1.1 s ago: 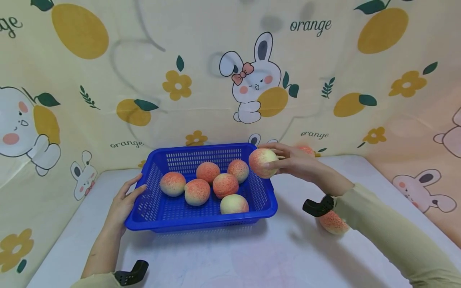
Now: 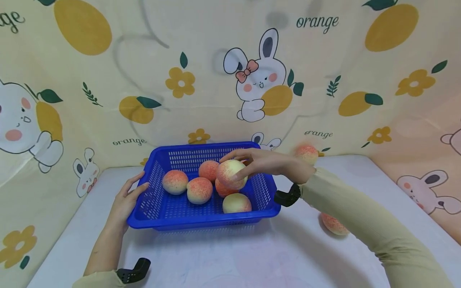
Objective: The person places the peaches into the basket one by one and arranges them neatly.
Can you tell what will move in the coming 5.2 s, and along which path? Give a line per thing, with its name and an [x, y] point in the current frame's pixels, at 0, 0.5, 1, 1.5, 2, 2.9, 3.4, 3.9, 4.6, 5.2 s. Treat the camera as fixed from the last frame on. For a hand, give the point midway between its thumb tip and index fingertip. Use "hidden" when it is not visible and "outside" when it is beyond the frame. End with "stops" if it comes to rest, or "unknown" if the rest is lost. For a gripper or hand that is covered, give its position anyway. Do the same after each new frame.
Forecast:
pale yellow and pink peach: [232, 174] [218, 185] [211, 193] [208, 204] stops
right hand: [231, 171] [217, 182] [209, 189] [208, 198] [216, 186] [254, 169] [280, 166] [304, 171] [322, 182] [331, 194]

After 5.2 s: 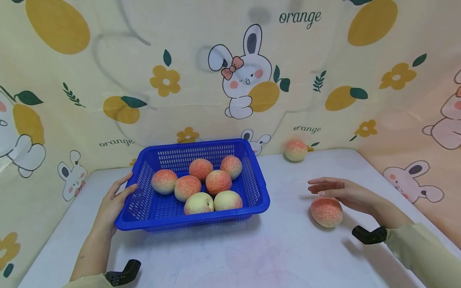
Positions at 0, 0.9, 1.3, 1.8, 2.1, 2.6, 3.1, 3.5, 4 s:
pink and yellow peach: [326, 211] [327, 211] [318, 205] [299, 189] [288, 177] [270, 166] [254, 161] [242, 159] [222, 160]
right hand: [319, 188] [327, 201] [318, 196] [299, 181] [289, 169] [271, 158] [256, 154] [243, 151] [223, 152]

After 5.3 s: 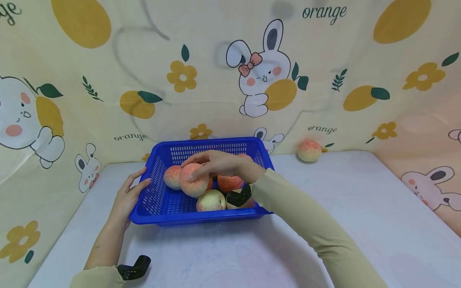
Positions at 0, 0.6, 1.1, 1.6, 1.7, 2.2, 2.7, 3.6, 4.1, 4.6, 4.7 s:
pink and yellow peach: [194, 180] [186, 193] [184, 201] [183, 205] stops
right hand: [191, 173] [182, 189] [178, 198] [182, 198] [182, 196] [192, 186] [211, 173] [243, 154] [262, 143] [277, 137] [280, 137]

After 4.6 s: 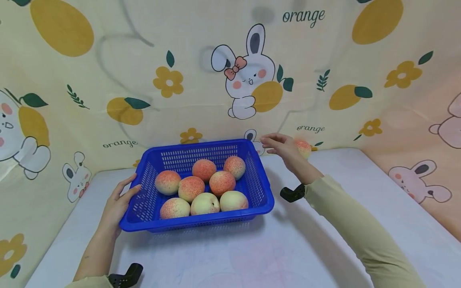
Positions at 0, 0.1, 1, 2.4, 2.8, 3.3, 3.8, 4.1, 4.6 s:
pink and yellow peach: [302, 149] [302, 149] [302, 149] [302, 149] [297, 149] [297, 149] [298, 149] [295, 150] [289, 152]
right hand: [266, 138] [269, 137] [285, 139] [299, 141] [302, 143] [304, 144] [304, 145] [301, 146] [294, 147]

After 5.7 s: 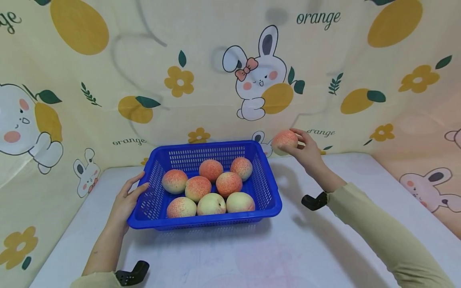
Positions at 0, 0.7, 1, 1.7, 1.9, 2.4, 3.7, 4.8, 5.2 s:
pink and yellow peach: [285, 142] [261, 137] [252, 137] [227, 142] [223, 143] [212, 146] [190, 160] [193, 166] [193, 166]
right hand: [290, 136] [266, 130] [256, 131] [231, 137] [226, 137] [215, 140] [191, 155] [198, 161] [199, 161]

